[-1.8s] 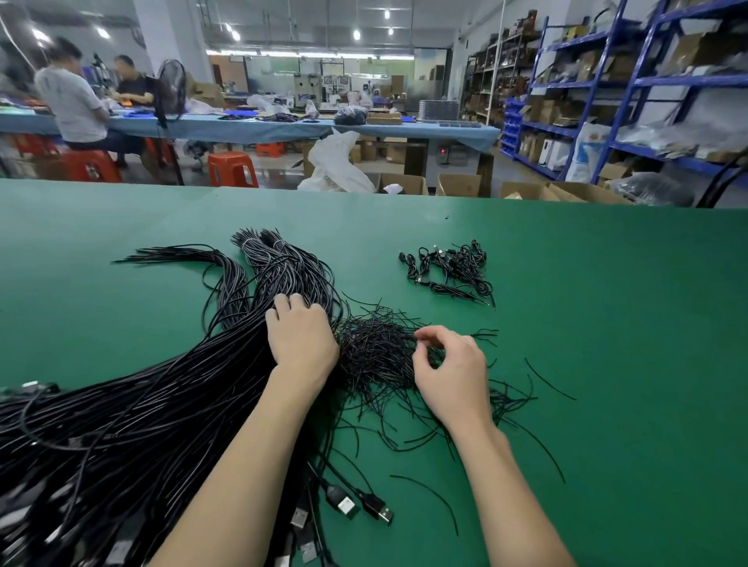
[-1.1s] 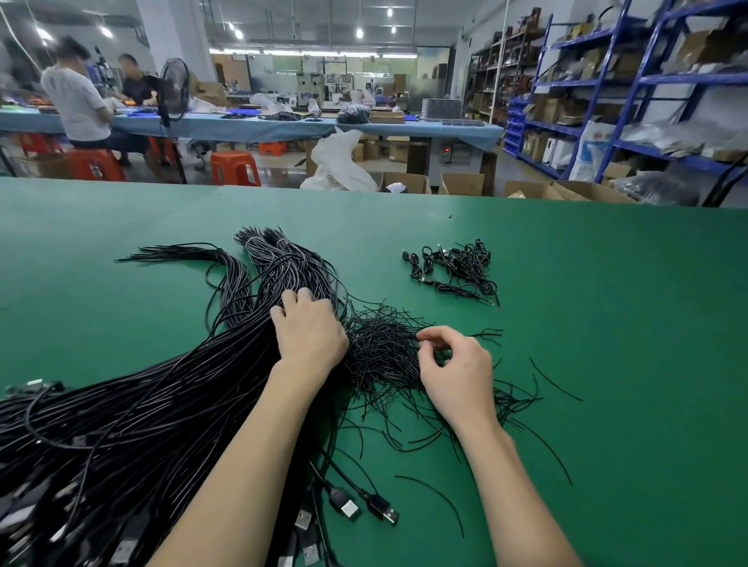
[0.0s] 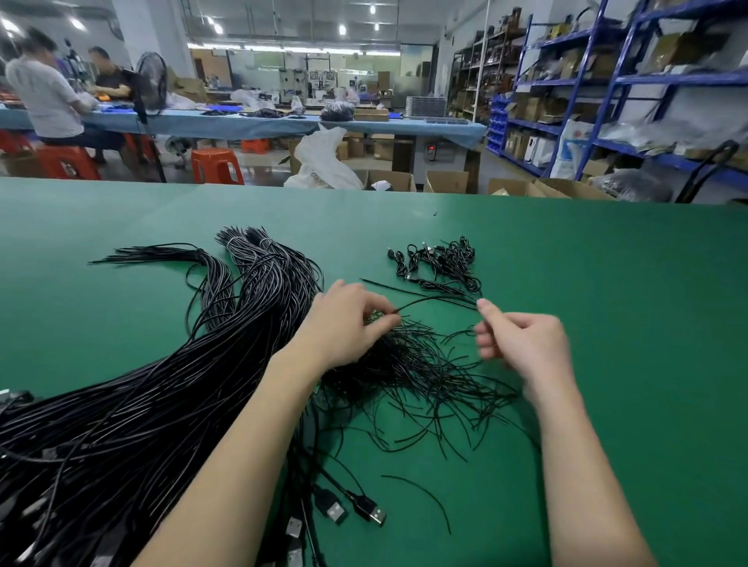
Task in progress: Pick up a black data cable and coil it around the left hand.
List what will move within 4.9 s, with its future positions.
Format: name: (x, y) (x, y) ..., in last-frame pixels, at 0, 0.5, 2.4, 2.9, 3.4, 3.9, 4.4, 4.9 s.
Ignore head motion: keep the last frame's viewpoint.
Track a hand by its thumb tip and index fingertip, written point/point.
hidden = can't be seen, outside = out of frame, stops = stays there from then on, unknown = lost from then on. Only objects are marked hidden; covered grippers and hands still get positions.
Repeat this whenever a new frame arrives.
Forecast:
black USB data cable: (438, 298) (435, 287) (371, 310) (394, 293) (378, 305) (394, 362) (380, 299) (387, 306)
left hand: (405, 313)/(402, 316) (402, 264)/(394, 286) (387, 250)/(449, 272) (429, 277)/(435, 296) (375, 253)/(434, 264) (433, 318)/(441, 375) (382, 250)/(416, 263) (396, 262)/(429, 260)
right hand: (484, 301)/(477, 323) (435, 284)/(424, 282) (376, 335)/(371, 360) (414, 294)/(410, 307) (395, 325)/(389, 344) (420, 335)/(411, 346) (387, 293)/(386, 286) (399, 323)/(402, 318)

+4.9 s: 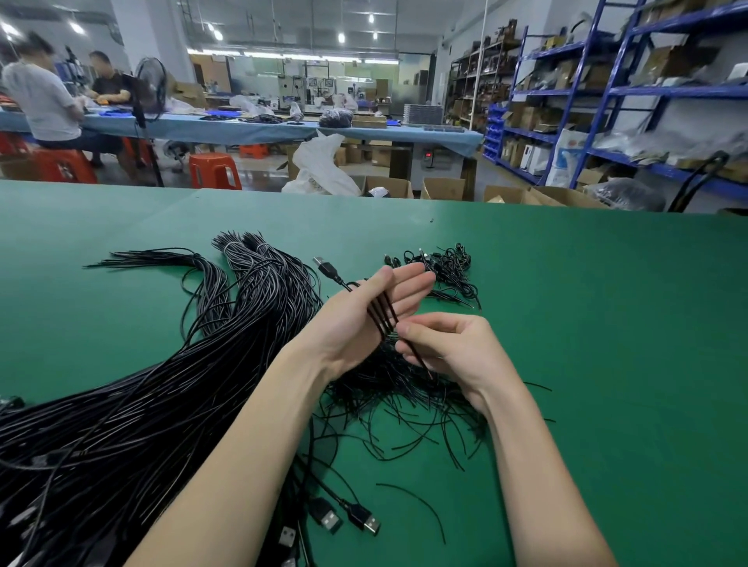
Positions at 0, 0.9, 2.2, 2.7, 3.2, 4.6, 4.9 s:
black USB data cable: (382, 313) (383, 309) (428, 338) (416, 336) (420, 338) (424, 352) (421, 337)
left hand: (392, 270)/(424, 268) (408, 300)/(432, 296) (433, 328)/(435, 351) (426, 313)/(448, 321) (445, 326)/(446, 337) (429, 343)/(437, 368) (424, 337)/(425, 350)
right hand: (394, 331)/(397, 326) (406, 313)/(410, 311) (411, 300)/(429, 326) (436, 281)/(403, 312) (423, 290)/(400, 314) (434, 307)/(443, 364) (441, 289)/(431, 346)

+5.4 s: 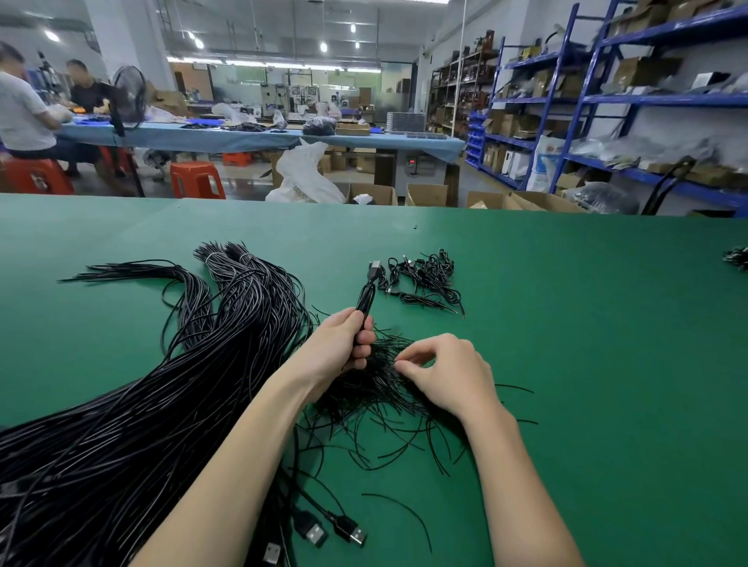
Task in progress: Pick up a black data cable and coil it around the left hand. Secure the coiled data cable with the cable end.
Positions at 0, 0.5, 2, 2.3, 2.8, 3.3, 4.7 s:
black USB data cable: (362, 310) (373, 313) (397, 316) (411, 322) (411, 322) (389, 317) (388, 342)
thin black twist tie: hidden (413, 340) (393, 324) (401, 313) (395, 311) (382, 307) (404, 335)
left hand: (364, 314)/(372, 325) (372, 319)/(380, 332) (394, 319)/(390, 340) (403, 328)/(394, 348) (401, 315)/(396, 351) (385, 300)/(381, 318) (406, 340)/(391, 344)
right hand: (393, 358)/(396, 360) (420, 332)/(419, 332) (392, 328)/(397, 328) (398, 331)/(404, 333) (397, 335)/(404, 331) (401, 332)/(398, 328) (403, 338)/(408, 348)

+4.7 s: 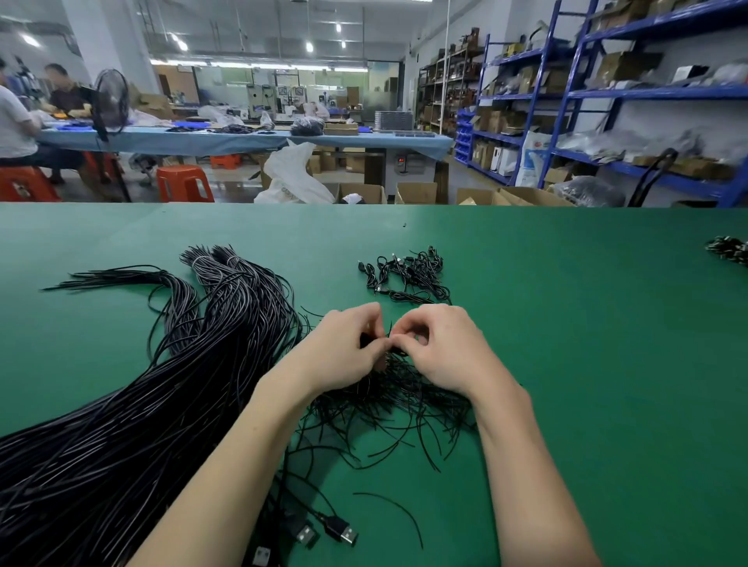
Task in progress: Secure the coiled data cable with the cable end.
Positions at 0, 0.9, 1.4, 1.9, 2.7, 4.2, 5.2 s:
black USB data cable: (374, 341) (377, 316) (370, 334) (378, 316) (378, 316) (371, 314) (362, 314)
thin black twist tie: (390, 333) (382, 316) (376, 328) (383, 316) (385, 315) (378, 312) (371, 318)
left hand: (393, 338)/(377, 342) (380, 319)/(386, 314) (378, 322)/(384, 324) (384, 310)/(391, 318) (382, 310)/(391, 315) (377, 306)/(383, 310) (367, 316)/(365, 297)
right hand: (390, 336)/(395, 346) (384, 313)/(387, 325) (379, 326)/(379, 330) (384, 317)/(389, 322) (400, 320)/(393, 311) (382, 312)/(384, 311) (373, 330)/(373, 319)

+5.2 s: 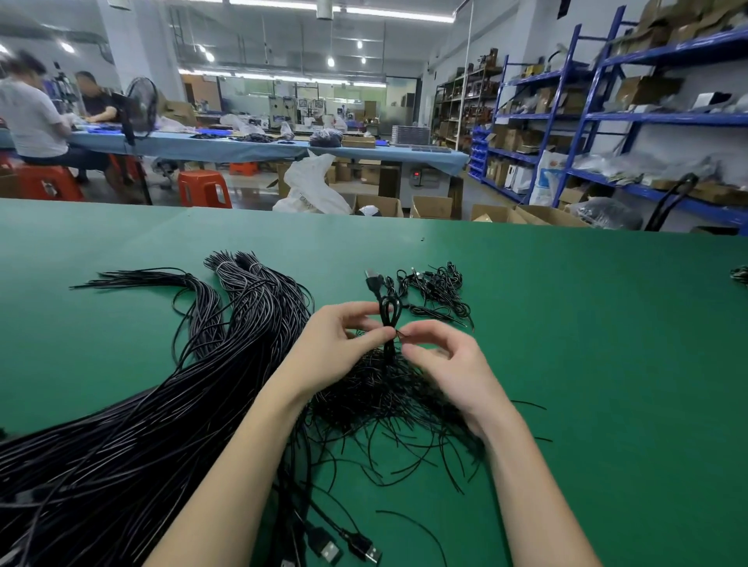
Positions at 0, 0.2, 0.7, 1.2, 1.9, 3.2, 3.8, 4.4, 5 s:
black USB data cable: (389, 329) (386, 325) (396, 329) (395, 328) (410, 324) (394, 329) (393, 323) (408, 324) (407, 294)
thin black twist tie: (397, 333) (396, 330) (401, 331) (399, 332) (417, 327) (403, 334) (397, 327) (409, 325) hidden
left hand: (394, 331)/(392, 312) (393, 328)/(384, 326) (403, 332)/(398, 328) (398, 329)/(395, 325) (411, 326)/(408, 324) (400, 332)/(403, 328) (397, 321)/(392, 316) (408, 325)/(411, 311) (415, 297)/(400, 292)
right hand: (399, 345)/(399, 334) (393, 336)/(397, 332) (398, 337)/(397, 342) (402, 333)/(400, 343) (413, 327)/(411, 336) (401, 332)/(402, 347) (392, 332)/(386, 334) (408, 328)/(396, 327) (435, 353)/(431, 360)

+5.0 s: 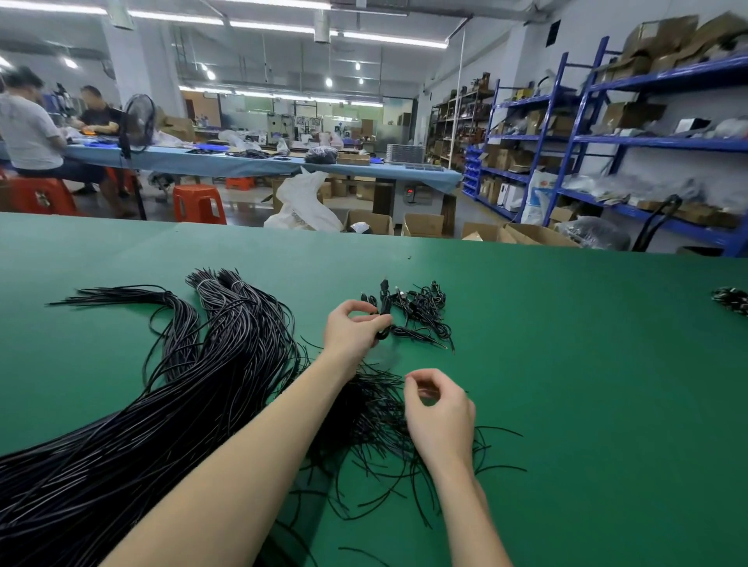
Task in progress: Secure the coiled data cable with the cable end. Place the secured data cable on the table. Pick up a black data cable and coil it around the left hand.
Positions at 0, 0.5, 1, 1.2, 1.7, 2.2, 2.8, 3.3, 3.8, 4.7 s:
black USB data cable: hidden hidden hidden hidden hidden hidden (313, 365) (352, 360) (391, 337) (360, 332)
left hand: (392, 319)/(378, 313) (391, 334)/(377, 320) (385, 336)/(375, 326) (383, 340)/(374, 333) (307, 364)/(299, 355) (269, 384)/(270, 372) (310, 341)/(307, 342) (333, 368)/(343, 333) (376, 363)/(375, 361) (373, 326)/(401, 347)
right hand: (409, 377)/(405, 385) (402, 383)/(397, 392) (398, 385)/(394, 390) (390, 384)/(394, 374) (384, 386)/(382, 382) (382, 385)/(378, 384) (312, 383)/(313, 393) (370, 361)/(357, 359) (410, 357)/(402, 370) (407, 345)/(403, 331)

